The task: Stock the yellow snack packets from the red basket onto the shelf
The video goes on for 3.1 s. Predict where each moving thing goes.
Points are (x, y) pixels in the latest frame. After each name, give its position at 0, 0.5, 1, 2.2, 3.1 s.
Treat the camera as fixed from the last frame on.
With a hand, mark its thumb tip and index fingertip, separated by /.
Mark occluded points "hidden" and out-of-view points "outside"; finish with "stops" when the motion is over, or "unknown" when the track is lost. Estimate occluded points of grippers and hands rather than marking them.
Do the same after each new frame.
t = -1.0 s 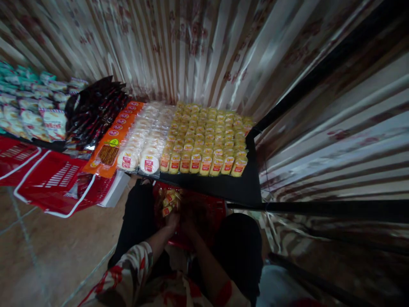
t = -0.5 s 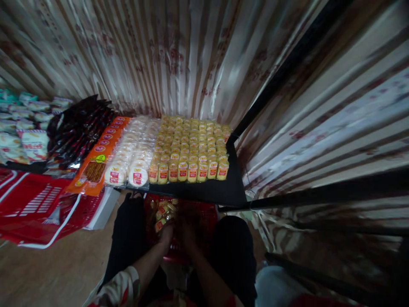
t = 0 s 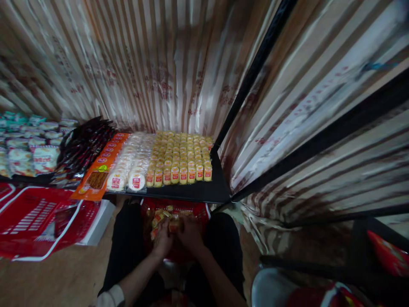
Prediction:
yellow snack packet: (174, 226) (178, 220) (181, 220) (221, 143) (214, 150)
left hand: (169, 235)/(172, 220) (183, 228)/(180, 225) (189, 223)/(183, 225) (223, 140)/(222, 138) (212, 144)/(211, 146)
right hand: (180, 228)/(178, 218) (183, 226)/(182, 213) (190, 228)/(185, 224) (225, 148)/(225, 144) (215, 154)/(216, 150)

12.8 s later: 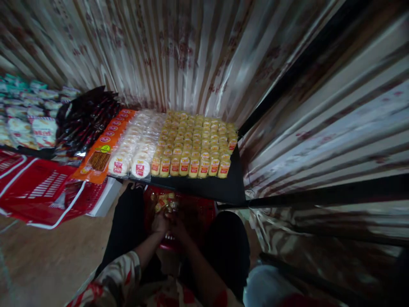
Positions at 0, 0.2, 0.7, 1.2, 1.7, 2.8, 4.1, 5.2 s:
yellow snack packet: hidden (171, 215) (188, 210) (232, 174) (251, 146) (236, 145) (233, 149) (233, 149)
left hand: (165, 220)/(166, 212) (167, 222)/(171, 212) (185, 215)/(190, 206) (231, 175)/(235, 163) (252, 145)/(253, 140) (235, 144)/(237, 143) (246, 169)/(255, 166) unknown
right hand: (166, 222)/(164, 217) (173, 223)/(171, 215) (190, 219)/(187, 205) (232, 182)/(232, 172) (251, 154)/(253, 147) (234, 161)/(235, 154) unknown

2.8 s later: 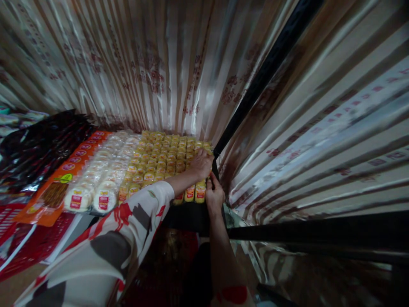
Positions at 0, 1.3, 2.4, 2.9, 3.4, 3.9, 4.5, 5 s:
yellow snack packet: hidden hidden hidden hidden hidden (150, 251) (205, 205) (221, 177)
left hand: (209, 164)/(212, 162) (215, 195)/(224, 191) unknown

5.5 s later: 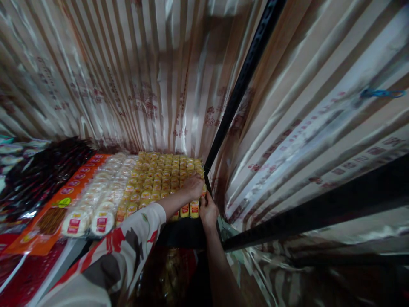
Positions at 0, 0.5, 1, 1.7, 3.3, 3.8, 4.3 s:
yellow snack packet: hidden hidden hidden hidden hidden (146, 266) (147, 282)
left hand: (201, 186)/(203, 187) (201, 186)/(203, 187) (202, 191)/(206, 192) (180, 253)/(192, 247) (131, 273)/(129, 271) (136, 273)/(137, 263) (132, 289)/(138, 269)
right hand: (204, 198)/(206, 190) (204, 194)/(207, 188) (205, 196)/(206, 187) (194, 220)/(194, 210) unknown

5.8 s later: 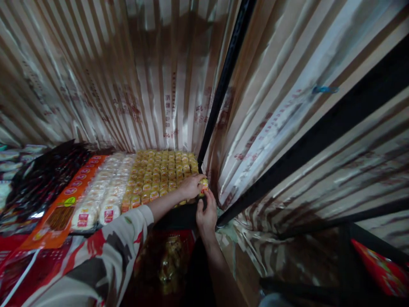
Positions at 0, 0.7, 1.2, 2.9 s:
right hand: (202, 201)/(204, 190) (200, 194)/(202, 185) (199, 192)/(200, 184) unknown

